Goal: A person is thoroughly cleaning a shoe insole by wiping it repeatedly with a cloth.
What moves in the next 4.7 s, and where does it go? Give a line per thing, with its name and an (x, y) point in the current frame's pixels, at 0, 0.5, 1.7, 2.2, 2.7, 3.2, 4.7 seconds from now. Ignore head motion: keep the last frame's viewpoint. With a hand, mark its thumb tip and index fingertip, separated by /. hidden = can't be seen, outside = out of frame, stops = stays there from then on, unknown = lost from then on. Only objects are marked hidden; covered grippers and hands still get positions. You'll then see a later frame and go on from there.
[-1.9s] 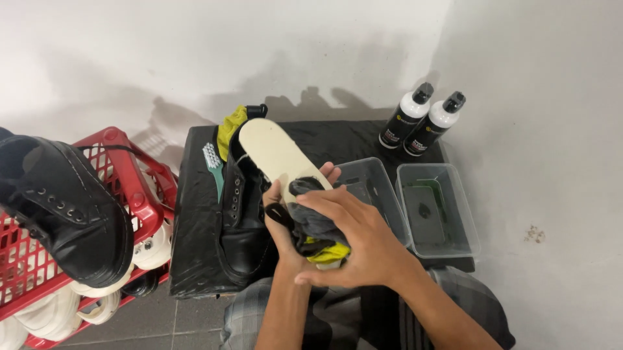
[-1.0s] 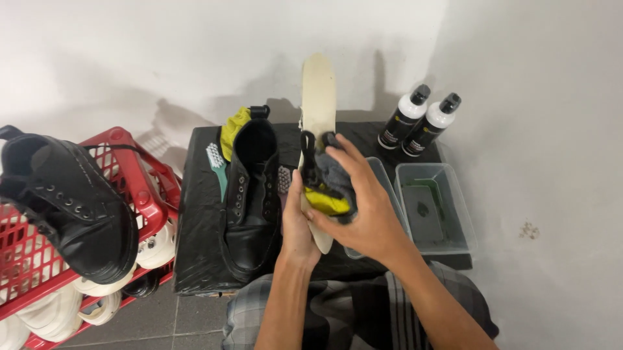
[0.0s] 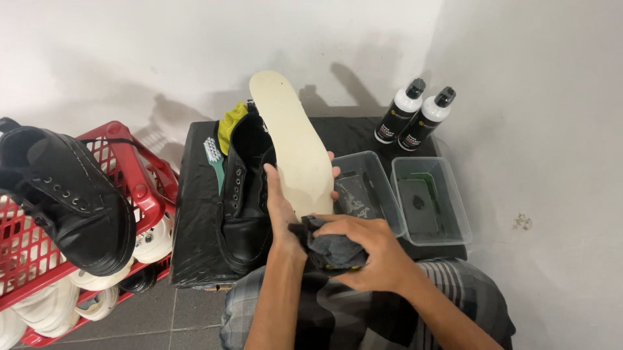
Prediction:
cream shoe insole: (300, 160) (334, 156) (383, 190) (343, 179) (341, 179) (352, 198) (358, 198)
gray and yellow cloth: (331, 245) (363, 178) (419, 177) (358, 180) (358, 185) (375, 175) (379, 187)
left hand: (264, 168)/(306, 146) (325, 174)/(337, 167) (378, 209)/(370, 179) (336, 194)/(347, 145) (337, 204)/(341, 143) (350, 207)/(367, 159) (374, 196)/(361, 172)
right hand: (329, 279)/(320, 237) (351, 180)/(355, 159) (387, 161)/(401, 156) (338, 178)/(348, 157) (341, 183)/(348, 161) (361, 171)/(372, 149) (364, 171)/(364, 153)

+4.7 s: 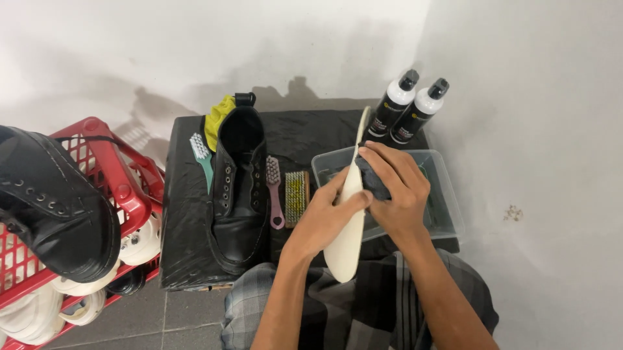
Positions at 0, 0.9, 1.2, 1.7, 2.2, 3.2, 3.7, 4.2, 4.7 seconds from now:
cream shoe insole: (352, 192) (375, 209) (380, 213) (360, 179) (343, 164) (330, 175) (356, 182) (347, 178) (343, 176)
gray and yellow cloth: (375, 182) (407, 171) (406, 160) (389, 168) (378, 174) (369, 172) (415, 155) (394, 164) (386, 170)
left hand: (370, 191)/(356, 166) (399, 231)/(373, 191) (395, 239)/(382, 195) (362, 218)/(369, 166) (335, 192)/(349, 163) (344, 191)/(333, 166) (364, 194)/(359, 177) (359, 199)/(355, 163) (357, 198)/(357, 161)
right hand: (359, 165)/(360, 146) (400, 162)/(393, 153) (391, 167)/(397, 139) (386, 164)/(386, 149) (373, 159)/(368, 146) (341, 171)/(365, 148) (398, 138)/(415, 132) (376, 154)/(390, 137) (358, 166)/(377, 142)

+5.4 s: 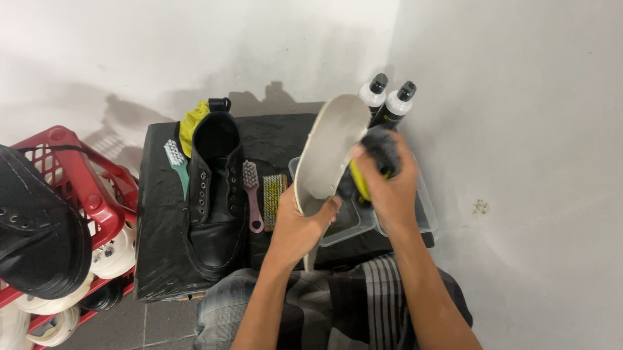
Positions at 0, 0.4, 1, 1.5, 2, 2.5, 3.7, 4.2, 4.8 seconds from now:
cream shoe insole: (317, 180) (321, 182) (300, 174) (292, 169) (301, 173) (323, 186) (308, 173) (291, 169) (298, 178)
gray and yellow cloth: (374, 162) (378, 153) (327, 157) (344, 162) (334, 167) (393, 137) (358, 156) (314, 203) (329, 160)
left hand: (330, 204)/(339, 187) (336, 209)/(344, 189) (315, 196)/(324, 181) (309, 179)/(314, 179) (316, 205)/(324, 188) (330, 205)/(342, 200) (302, 194)/(313, 176) (270, 189)/(288, 181) (283, 176)/(309, 172)
right hand: (354, 148)/(368, 138) (355, 137)/(375, 128) (325, 160)/(319, 133) (337, 156)/(350, 135) (312, 162)/(350, 116) (393, 117)/(408, 114) (372, 145)/(373, 129) (303, 224)/(305, 190) (318, 166)/(332, 148)

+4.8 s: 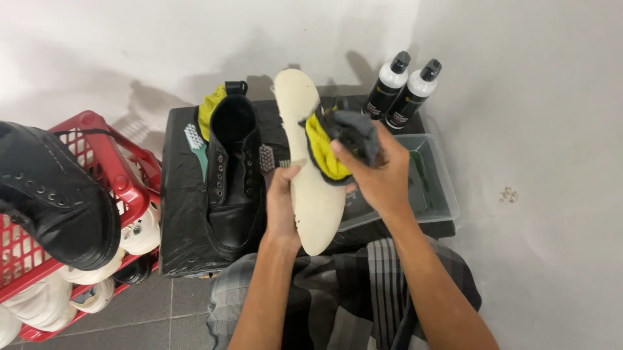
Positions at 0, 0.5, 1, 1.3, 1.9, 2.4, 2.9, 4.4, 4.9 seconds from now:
cream shoe insole: (310, 163) (295, 158) (280, 155) (264, 150) (316, 156) (316, 156) (307, 160) (305, 167) (310, 165)
gray and yellow cloth: (341, 143) (318, 240) (342, 216) (373, 163) (348, 169) (356, 174) (349, 177) (328, 172) (352, 133)
left hand: (294, 161)/(321, 157) (278, 164)/(300, 134) (263, 163)/(282, 129) (268, 173)/(249, 146) (311, 186)/(329, 151) (312, 180)/(328, 157) (308, 176)/(317, 166) (312, 172)/(313, 158) (313, 168)/(322, 168)
right hand: (330, 149)/(343, 130) (312, 266)/(305, 233) (344, 231)/(328, 197) (367, 171)/(382, 140) (330, 182)/(354, 136) (340, 179)/(358, 142) (330, 181)/(350, 142) (340, 165)/(346, 134) (367, 147)/(385, 111)

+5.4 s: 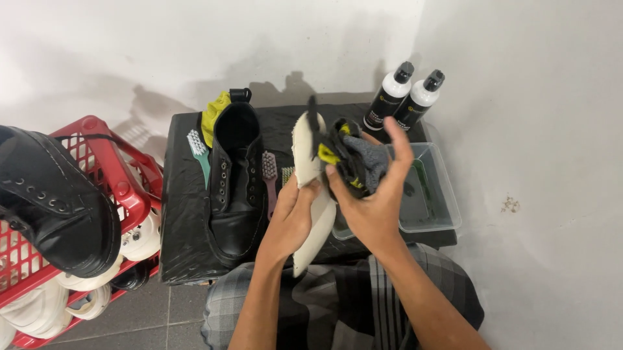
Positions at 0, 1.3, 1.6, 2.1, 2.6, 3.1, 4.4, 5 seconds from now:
cream shoe insole: (311, 190) (306, 187) (285, 185) (283, 185) (278, 175) (297, 163) (306, 162) (310, 156)
gray and yellow cloth: (350, 158) (357, 158) (343, 172) (341, 185) (336, 184) (336, 180) (333, 191) (339, 176)
left hand: (305, 190)/(310, 158) (291, 168)/(279, 150) (262, 164)/(249, 156) (248, 156)/(253, 148) (229, 162)/(270, 139) (267, 183)/(299, 160) (296, 158)/(312, 147) (281, 157)/(331, 156)
right hand: (328, 166)/(393, 118) (346, 163)/(364, 136) (334, 173)/(337, 151) (317, 210)/(326, 175) (304, 202)/(329, 163) (308, 197)/(329, 168) (318, 197)/(328, 165) (333, 165)/(348, 132)

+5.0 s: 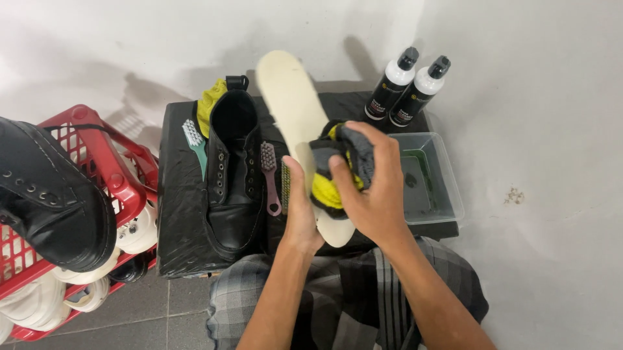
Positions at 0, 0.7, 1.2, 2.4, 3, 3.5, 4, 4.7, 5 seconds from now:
cream shoe insole: (310, 148) (302, 142) (306, 138) (327, 145) (356, 158) (314, 148) (340, 157) (314, 165) (312, 164)
gray and yellow cloth: (341, 168) (332, 183) (354, 170) (331, 210) (377, 165) (331, 240) (349, 154) (319, 191) (317, 210)
left hand: (279, 149)/(331, 148) (254, 170)/(304, 158) (258, 163)/(302, 157) (300, 161)/(349, 154) (345, 170)/(348, 155) (288, 150)/(325, 131) (309, 155)/(345, 167) (278, 153)/(313, 161) (280, 157)/(325, 146)
right hand: (334, 157)/(350, 122) (310, 195)/(361, 123) (331, 179)/(368, 115) (318, 219)/(317, 177) (362, 169)/(388, 136) (323, 262)/(318, 213) (333, 168)/(362, 119) (301, 212)/(304, 166) (298, 233)/(298, 183)

